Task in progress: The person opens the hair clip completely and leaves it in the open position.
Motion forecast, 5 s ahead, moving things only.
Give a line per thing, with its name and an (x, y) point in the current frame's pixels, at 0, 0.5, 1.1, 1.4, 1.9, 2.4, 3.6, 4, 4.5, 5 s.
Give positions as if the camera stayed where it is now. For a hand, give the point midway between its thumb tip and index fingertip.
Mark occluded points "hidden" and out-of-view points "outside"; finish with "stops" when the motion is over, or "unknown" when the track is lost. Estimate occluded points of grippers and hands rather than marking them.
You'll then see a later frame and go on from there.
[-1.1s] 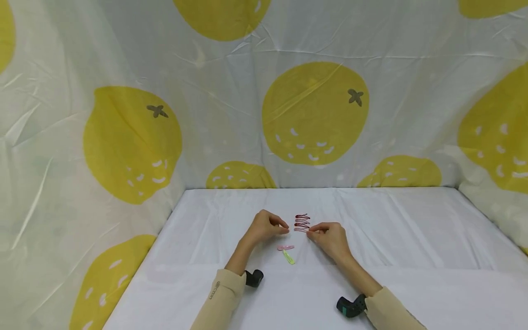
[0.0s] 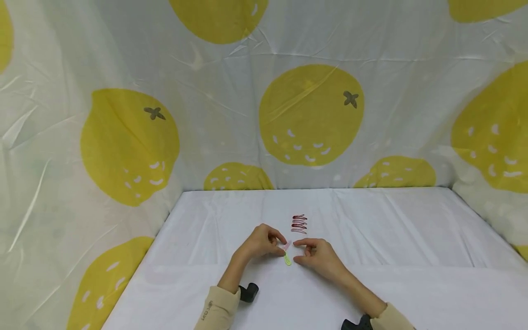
pink hair clip: (286, 247) (290, 255) (290, 257) (289, 259) (290, 260) (286, 259) (297, 240) (298, 237) (299, 240) (298, 241)
light green hair clip: (287, 259) (288, 261) (291, 263) (292, 263) (295, 266) stops
left hand: (279, 251) (282, 256) (282, 257) (278, 259) (282, 260) (280, 261) (289, 240) (289, 241) stops
right hand: (288, 254) (288, 261) (288, 261) (290, 262) (290, 262) (291, 263) (296, 243) stops

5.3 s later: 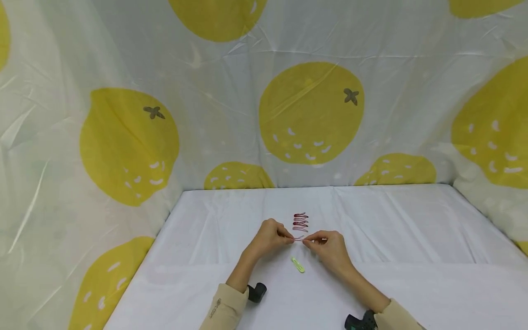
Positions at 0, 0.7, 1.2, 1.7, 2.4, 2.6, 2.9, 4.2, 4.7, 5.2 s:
light green hair clip: (298, 265) (298, 265) (298, 265) (297, 261) (299, 251) (300, 247) (301, 249) (301, 250) (301, 240) (303, 243)
left hand: (288, 242) (286, 235) (285, 260) (287, 262) (287, 251) (288, 248) (291, 246) (295, 252) (292, 245) (292, 245)
right hand: (298, 243) (299, 239) (299, 255) (296, 265) (300, 254) (301, 251) (302, 257) (298, 251) (302, 244) (303, 247)

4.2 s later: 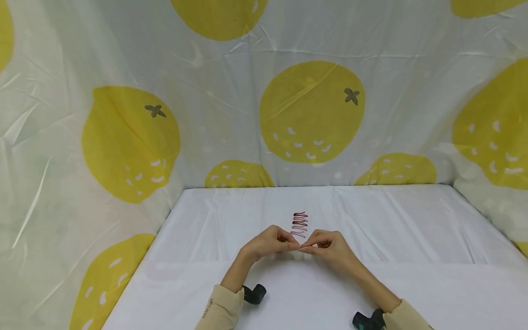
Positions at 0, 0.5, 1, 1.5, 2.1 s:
left hand: (294, 250) (291, 243) (291, 244) (288, 243) (287, 241)

